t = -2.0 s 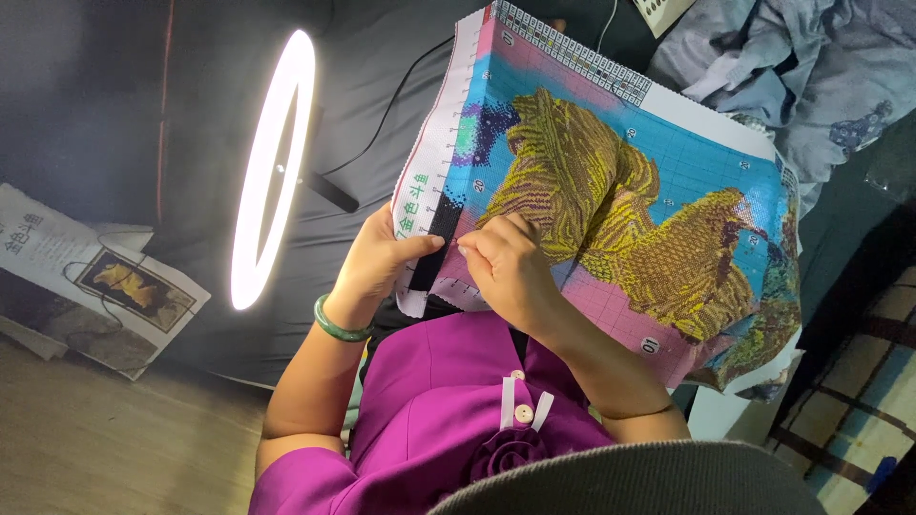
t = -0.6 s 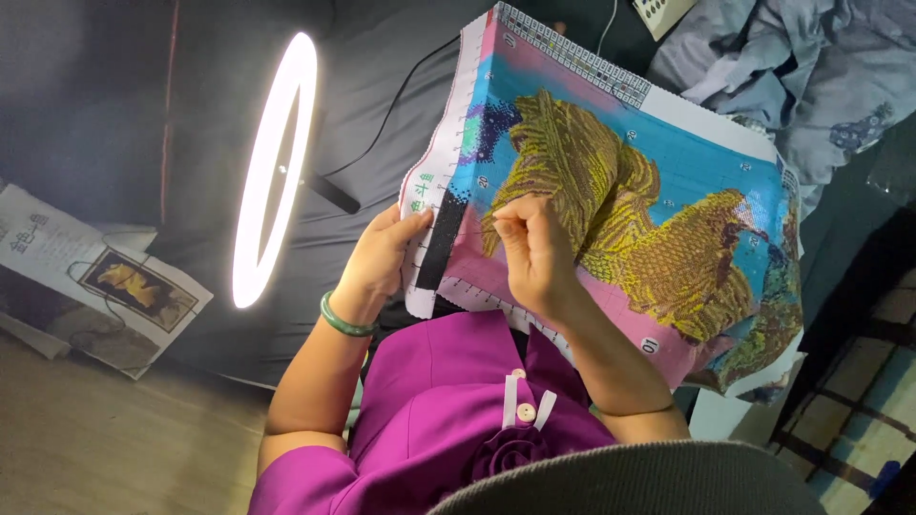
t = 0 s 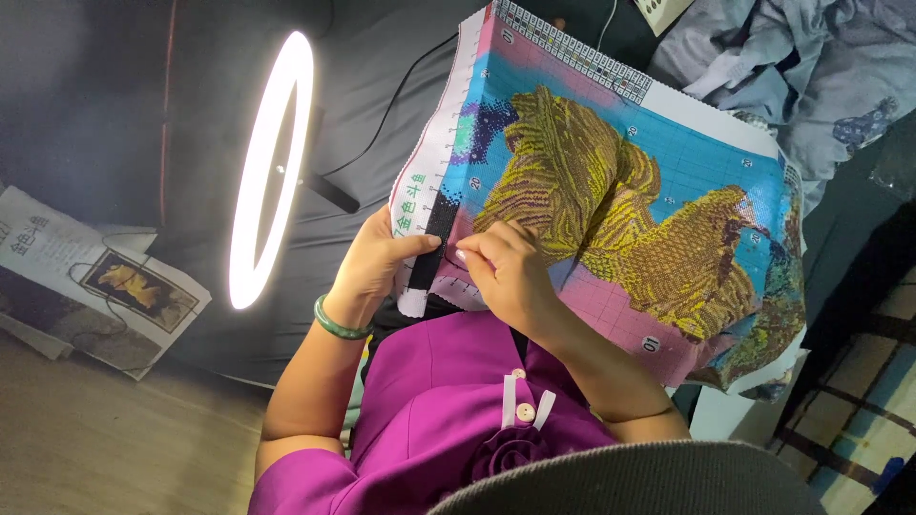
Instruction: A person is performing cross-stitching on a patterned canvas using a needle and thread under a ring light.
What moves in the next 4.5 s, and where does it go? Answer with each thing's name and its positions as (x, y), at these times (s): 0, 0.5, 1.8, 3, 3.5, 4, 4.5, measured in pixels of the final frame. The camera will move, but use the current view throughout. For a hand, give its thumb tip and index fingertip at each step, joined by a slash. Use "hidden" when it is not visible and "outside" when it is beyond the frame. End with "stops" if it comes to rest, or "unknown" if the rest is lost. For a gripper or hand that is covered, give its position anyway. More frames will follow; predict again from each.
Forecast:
left hand: (452, 243)/(435, 210) (454, 241)/(435, 207) (456, 242)/(440, 209) (439, 226)/(436, 217) (452, 248)/(438, 206) stops
right hand: (463, 251)/(459, 247) (462, 249)/(458, 246) (461, 242)/(466, 250) (466, 259)/(473, 276) (483, 237)/(471, 240) (464, 254)/(460, 249) (465, 252)/(460, 247)

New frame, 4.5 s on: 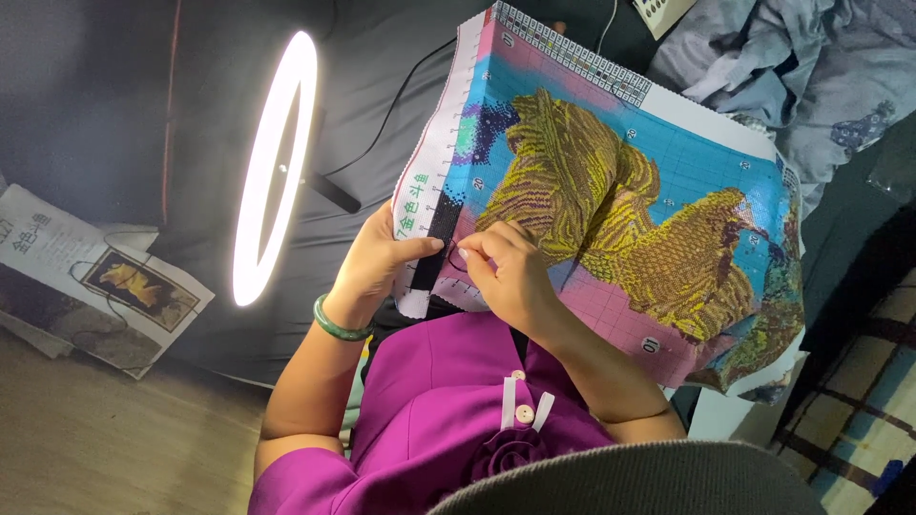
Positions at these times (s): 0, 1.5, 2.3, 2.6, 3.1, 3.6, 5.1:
goldfish cross-stitch canvas: (607, 203) (609, 205) (617, 207) (626, 189) (611, 201) stops
needle with black thread: (452, 246) (457, 245) (453, 243) (453, 240) (487, 270) (467, 248) (460, 252)
left hand: (456, 246)/(439, 201) (458, 241)/(439, 205) (472, 240)/(448, 213) (459, 245)/(438, 221) (449, 223)/(439, 210) (460, 253)/(440, 218) (466, 248)/(443, 211)
right hand: (466, 251)/(461, 247) (468, 246)/(464, 249) (457, 240)/(455, 234) (472, 234)/(452, 243) (512, 269)/(505, 283) (485, 237)/(479, 242) (471, 255)/(469, 254)

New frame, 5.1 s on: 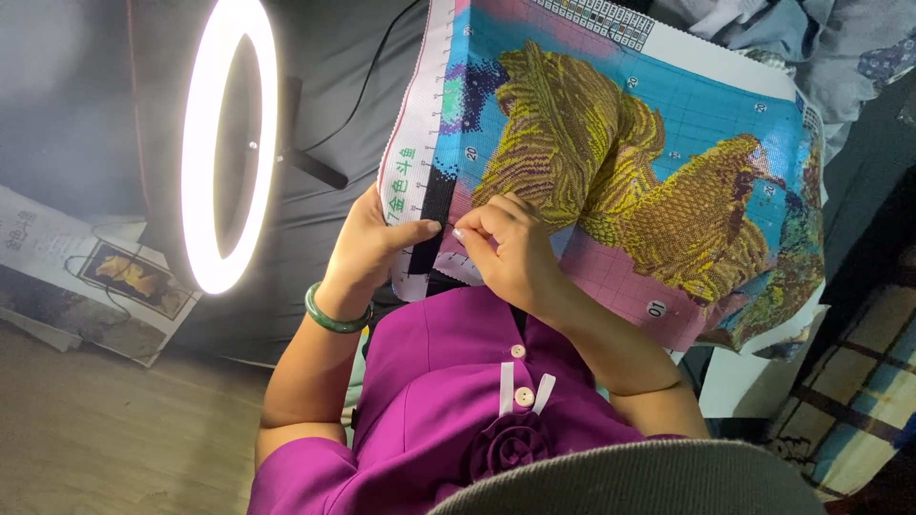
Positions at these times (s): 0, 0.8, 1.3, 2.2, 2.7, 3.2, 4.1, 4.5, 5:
needle with black thread: (449, 229) (452, 229) (446, 231) (455, 218) (444, 228) (444, 228) (437, 236) (476, 221) (490, 214)
left hand: (452, 226)/(425, 187) (451, 224)/(429, 191) (457, 230)/(433, 187) (425, 195)/(421, 192) (440, 226)/(420, 194) (444, 227)/(421, 190) (447, 237)/(429, 200) (429, 204)/(425, 196) (442, 219)/(426, 194)
right hand: (461, 231)/(459, 231) (457, 226)/(462, 233) (441, 225)/(448, 197) (469, 213)/(463, 220) (458, 235)/(453, 233) (457, 232)/(453, 231) (438, 230)/(440, 239) (493, 215)/(482, 227) (523, 210)/(506, 212)

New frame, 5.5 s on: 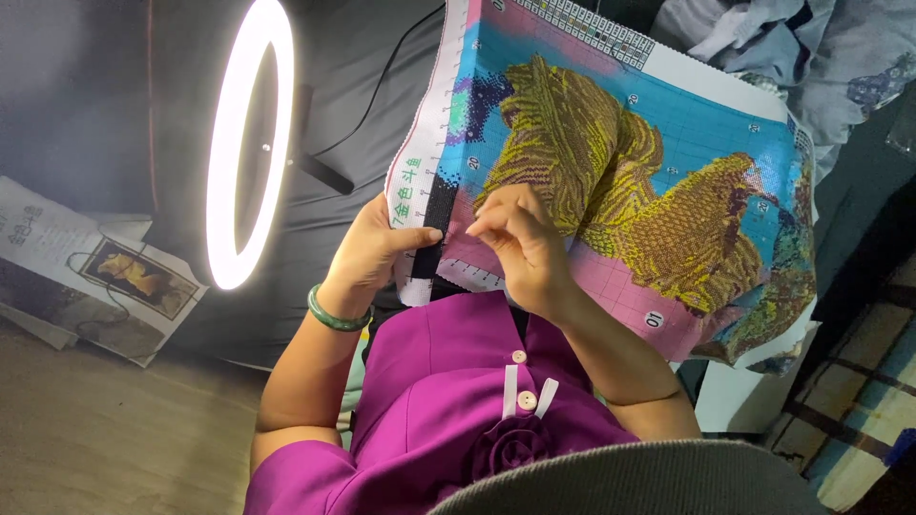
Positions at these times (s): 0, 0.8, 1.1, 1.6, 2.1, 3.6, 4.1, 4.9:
needle with black thread: (464, 233) (452, 237) (452, 236) (454, 237) (452, 237) (445, 243) (480, 216) (450, 239)
left hand: (454, 237)/(434, 204) (454, 233)/(430, 192) (454, 236)/(428, 194) (455, 236)/(432, 195) (453, 235)/(432, 192) (450, 237)/(435, 209) (437, 209)/(429, 195) (449, 237)/(430, 203)
right hand: (482, 227)/(471, 238) (463, 241)/(459, 238) (464, 242)/(461, 240) (467, 244)/(462, 241) (466, 244)/(461, 241) (443, 241)/(452, 255) (501, 218)/(488, 217) (466, 246)/(461, 243)

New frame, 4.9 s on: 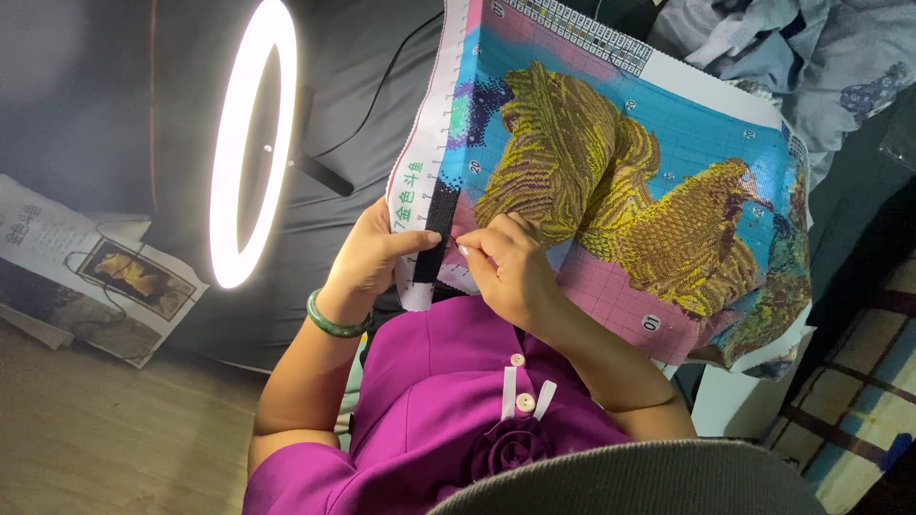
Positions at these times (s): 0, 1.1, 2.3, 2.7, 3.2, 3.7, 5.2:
needle with black thread: (451, 240) (440, 249) (452, 237) (452, 238) (453, 239) (455, 241) (482, 223)
left hand: (450, 239)/(432, 204) (451, 248)/(440, 219) (447, 238)/(429, 202) (452, 238)/(430, 199) (455, 238)/(430, 200) (458, 239)/(432, 202) (442, 210)/(434, 207)
right hand: (467, 248)/(461, 245) (442, 245)/(452, 257) (461, 242)/(462, 240) (462, 243)/(461, 241) (465, 244)/(463, 243) (465, 243)/(466, 243) (494, 234)/(489, 232)

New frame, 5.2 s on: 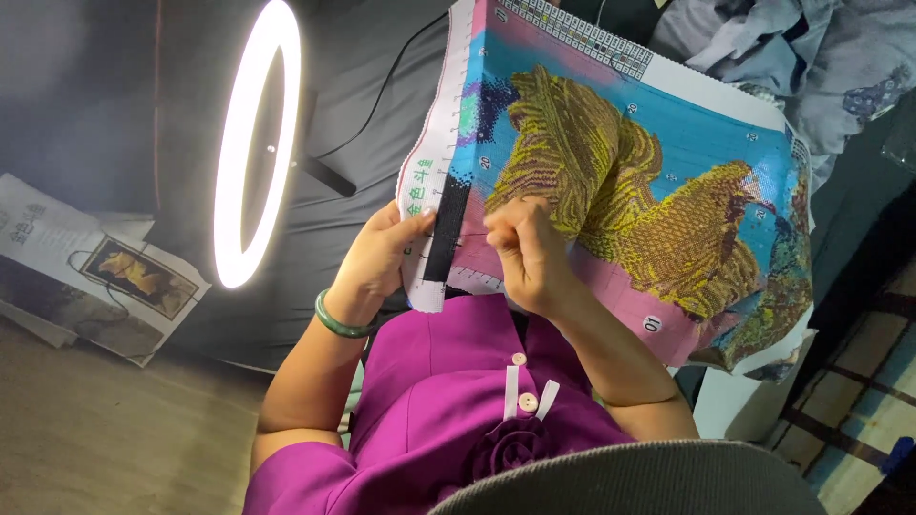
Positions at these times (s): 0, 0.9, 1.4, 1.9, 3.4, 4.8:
needle with black thread: (484, 223) (457, 247) (458, 251) (453, 252) (457, 251) (441, 247)
left hand: (444, 210)/(436, 207) (455, 247)/(439, 211) (462, 245)/(440, 211) (464, 249)/(444, 207) (457, 250)/(439, 211) (453, 251)/(436, 209)
right hand: (496, 234)/(491, 232) (469, 252)/(468, 249) (467, 247)/(467, 251) (453, 241)/(456, 216) (469, 256)/(467, 253) (452, 250)/(449, 244)

